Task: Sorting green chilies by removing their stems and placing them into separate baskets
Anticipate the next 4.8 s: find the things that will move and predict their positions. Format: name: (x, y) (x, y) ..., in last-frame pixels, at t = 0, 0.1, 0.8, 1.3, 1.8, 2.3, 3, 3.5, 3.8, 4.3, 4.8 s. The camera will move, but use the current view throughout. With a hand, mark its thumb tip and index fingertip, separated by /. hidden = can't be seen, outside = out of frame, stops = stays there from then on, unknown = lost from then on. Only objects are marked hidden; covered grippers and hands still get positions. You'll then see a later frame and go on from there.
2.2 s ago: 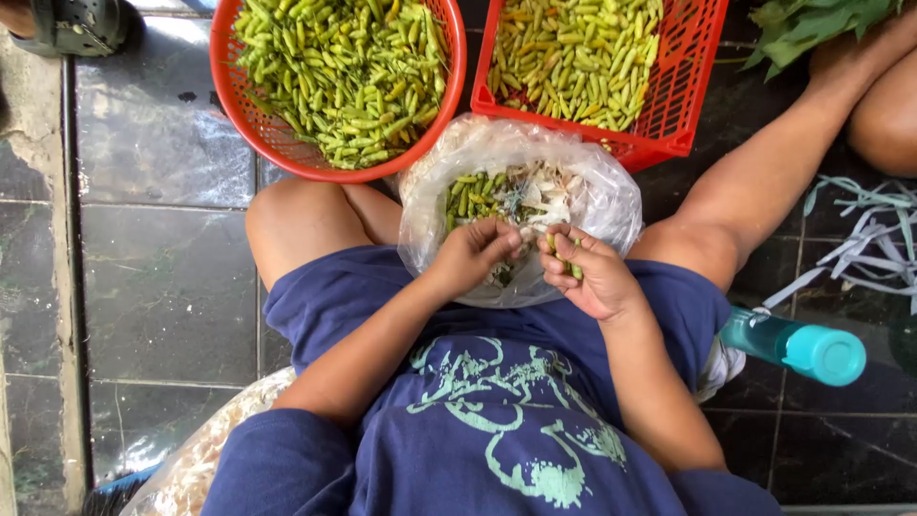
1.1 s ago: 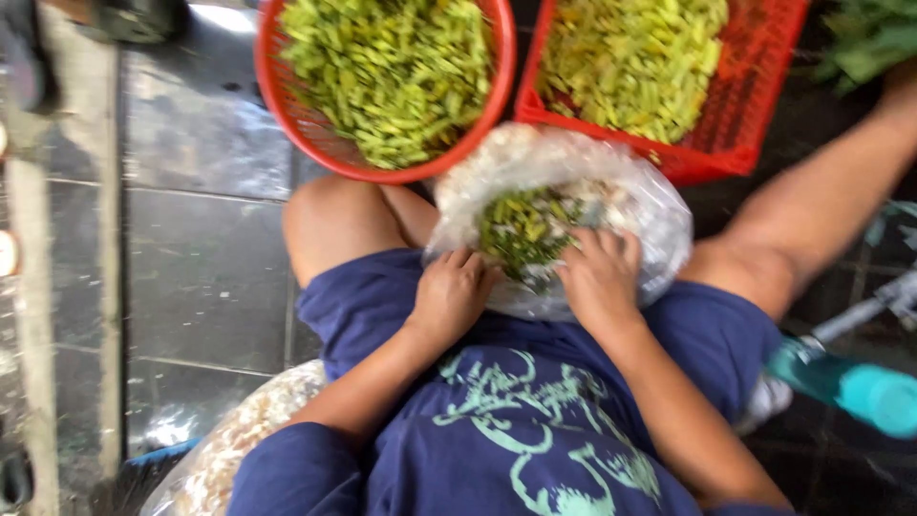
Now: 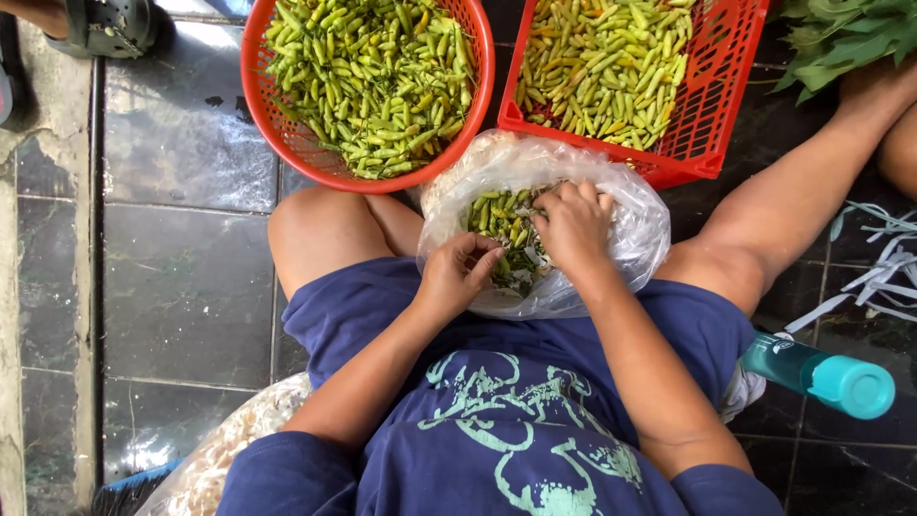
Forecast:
handful of green chilies: hidden hidden (524, 264) (538, 277) (561, 270) (554, 267) (572, 251) (584, 239) (559, 259) (552, 262) hidden
left hand: (499, 253)/(496, 255) (498, 254)/(496, 254) (512, 260)/(511, 258) (513, 258)/(513, 257) (518, 272)/(519, 278) (549, 283)/(540, 281) (515, 301)/(499, 295) (519, 268)/(518, 258) (527, 271)/(532, 269) (521, 283)/(520, 282) (510, 305)/(507, 290)
right hand: (534, 216)/(539, 206) (534, 217)/(541, 205) (520, 270)/(527, 259) (543, 272)/(533, 254) (547, 269)/(547, 266) (560, 254)/(552, 262) (545, 245)/(544, 238) (560, 235)/(557, 228) (543, 256)/(540, 250) (557, 246)/(549, 239) (526, 249)/(528, 231)

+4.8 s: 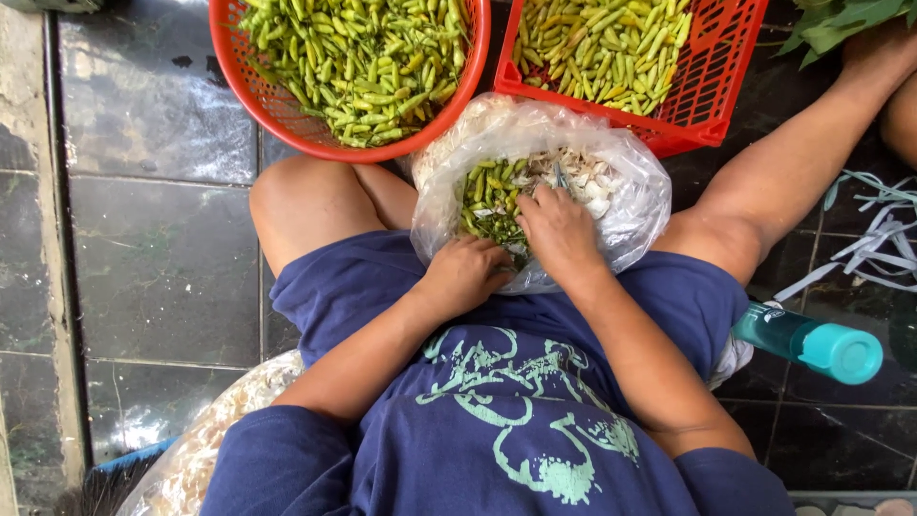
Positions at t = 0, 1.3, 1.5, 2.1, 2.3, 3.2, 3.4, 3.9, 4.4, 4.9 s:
handful of green chilies: hidden hidden hidden (558, 234) (552, 246) (563, 216) (566, 210) (565, 236) (546, 235) (528, 234)
left hand: (506, 280)/(503, 265) (493, 220)/(497, 215) (491, 222)/(496, 216) (528, 253)/(525, 254) (534, 259)/(530, 262) (513, 272)/(506, 262) (511, 240)/(512, 231) (516, 241)/(509, 235) (494, 234)/(483, 218) (515, 240)/(507, 235)
right hand: (521, 223)/(523, 204) (510, 230)/(518, 212) (515, 229)/(524, 219) (540, 235)/(538, 227) (554, 233)/(545, 238) (529, 216)/(532, 209) (539, 213)/(540, 202) (568, 227)/(561, 225) (512, 221)/(506, 206) (520, 235)/(523, 228)

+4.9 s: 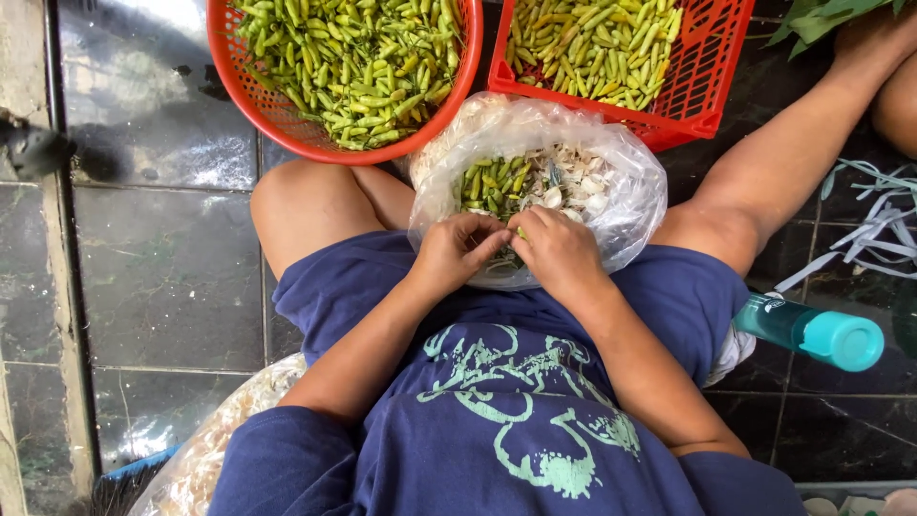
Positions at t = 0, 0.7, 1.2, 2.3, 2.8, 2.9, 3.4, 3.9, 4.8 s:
handful of green chilies: (521, 232) (546, 239) (512, 231) (573, 233) (579, 231) (578, 230) (568, 236) (552, 244) (634, 98)
left hand: (507, 238)/(500, 234) (486, 227)/(482, 235) (487, 263)/(478, 264) (504, 241)/(497, 241) (501, 236)/(500, 237) (509, 243)/(501, 237) (512, 231)/(514, 231) (528, 239)/(527, 232) (520, 261)/(511, 255)
right hand: (513, 233)/(516, 226) (537, 213)/(538, 217) (498, 237)/(505, 228) (581, 204)/(574, 213) (607, 186)/(576, 207) (589, 191)/(570, 199) (541, 228)/(541, 226) (530, 241)/(535, 233) (728, 30)/(664, 64)

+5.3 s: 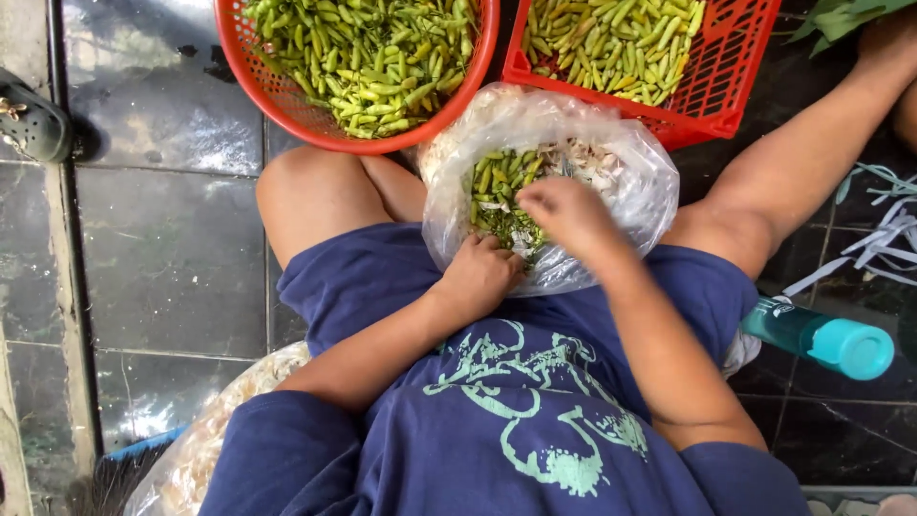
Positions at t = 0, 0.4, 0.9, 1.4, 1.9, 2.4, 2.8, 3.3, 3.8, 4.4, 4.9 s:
handful of green chilies: hidden hidden hidden (528, 231) (523, 231) (536, 226) (515, 215) (517, 215) (520, 214) (523, 213) (529, 227)
left hand: (521, 273)/(511, 270) (512, 268)/(508, 260) (494, 226)/(493, 218) (515, 232)/(516, 226) (514, 233)/(518, 226) (509, 234)/(513, 223) (506, 227)/(510, 220) (505, 230)/(506, 219) (487, 209)/(492, 197) (502, 224)/(509, 217) (503, 230)/(496, 233)
right hand: (525, 201)/(523, 198) (521, 224)/(530, 220) (513, 225)/(520, 218) (523, 241)/(539, 232) (526, 234)/(526, 224) (546, 221)/(541, 216) (540, 209)/(538, 207) (516, 223)/(516, 206) (508, 224)/(510, 221) (529, 216)/(519, 211) (508, 230)/(508, 219)

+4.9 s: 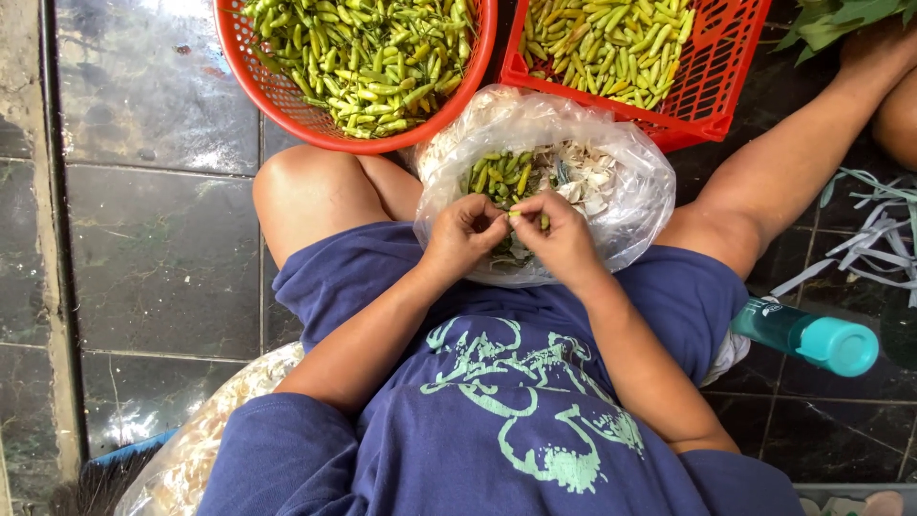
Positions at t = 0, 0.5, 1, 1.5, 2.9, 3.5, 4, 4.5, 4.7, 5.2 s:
handful of green chilies: (533, 219) (536, 222) (540, 224) (544, 226) (562, 228) (541, 231) (525, 233) (556, 237) (554, 239) (522, 223)
left hand: (507, 221)/(499, 225) (510, 266)/(518, 262) (509, 276)/(512, 275) (532, 245)/(526, 231) (527, 224)/(527, 229) (517, 301)/(513, 297) (510, 233)/(492, 215) (502, 224)/(502, 231) (488, 244)/(490, 240) (482, 239)/(480, 228)
right hand: (511, 222)/(512, 210) (523, 208)/(516, 216) (522, 215)/(528, 215) (542, 216)/(538, 214) (574, 223)/(564, 224) (519, 228)/(518, 233) (523, 252)/(528, 236) (523, 240)/(521, 231) (547, 221)/(535, 219) (504, 226)/(507, 219)

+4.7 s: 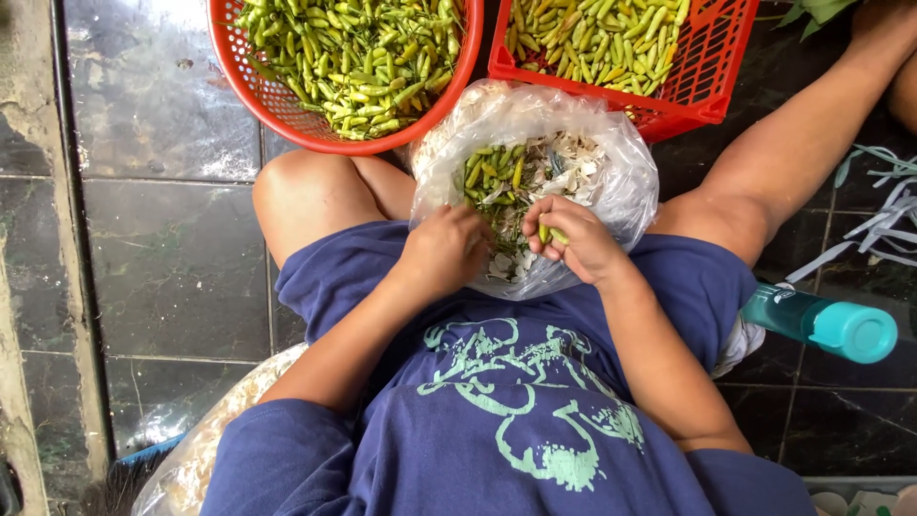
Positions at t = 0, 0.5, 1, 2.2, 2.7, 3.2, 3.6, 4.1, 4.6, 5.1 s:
handful of green chilies: (552, 235) (520, 220) (533, 222) hidden (533, 231) (544, 224) (707, 166) (658, 188) (557, 214) (535, 214)
left hand: (484, 242)/(486, 238) (478, 238)/(476, 227) (495, 215)/(500, 219) (467, 206)/(470, 202) (492, 226)/(493, 209) (480, 209)/(484, 204) (465, 217)/(458, 212) (484, 223)/(481, 213) (495, 238)/(503, 214) (512, 242)/(508, 242)
right hand: (543, 217)/(531, 216) (501, 224)/(505, 217) (503, 223)/(509, 216) (493, 228)/(502, 219) (511, 240)/(508, 239) (518, 233)/(516, 222) (689, 157)/(697, 158) (628, 176)/(640, 158) (528, 219)/(530, 207) (530, 219)/(531, 218)

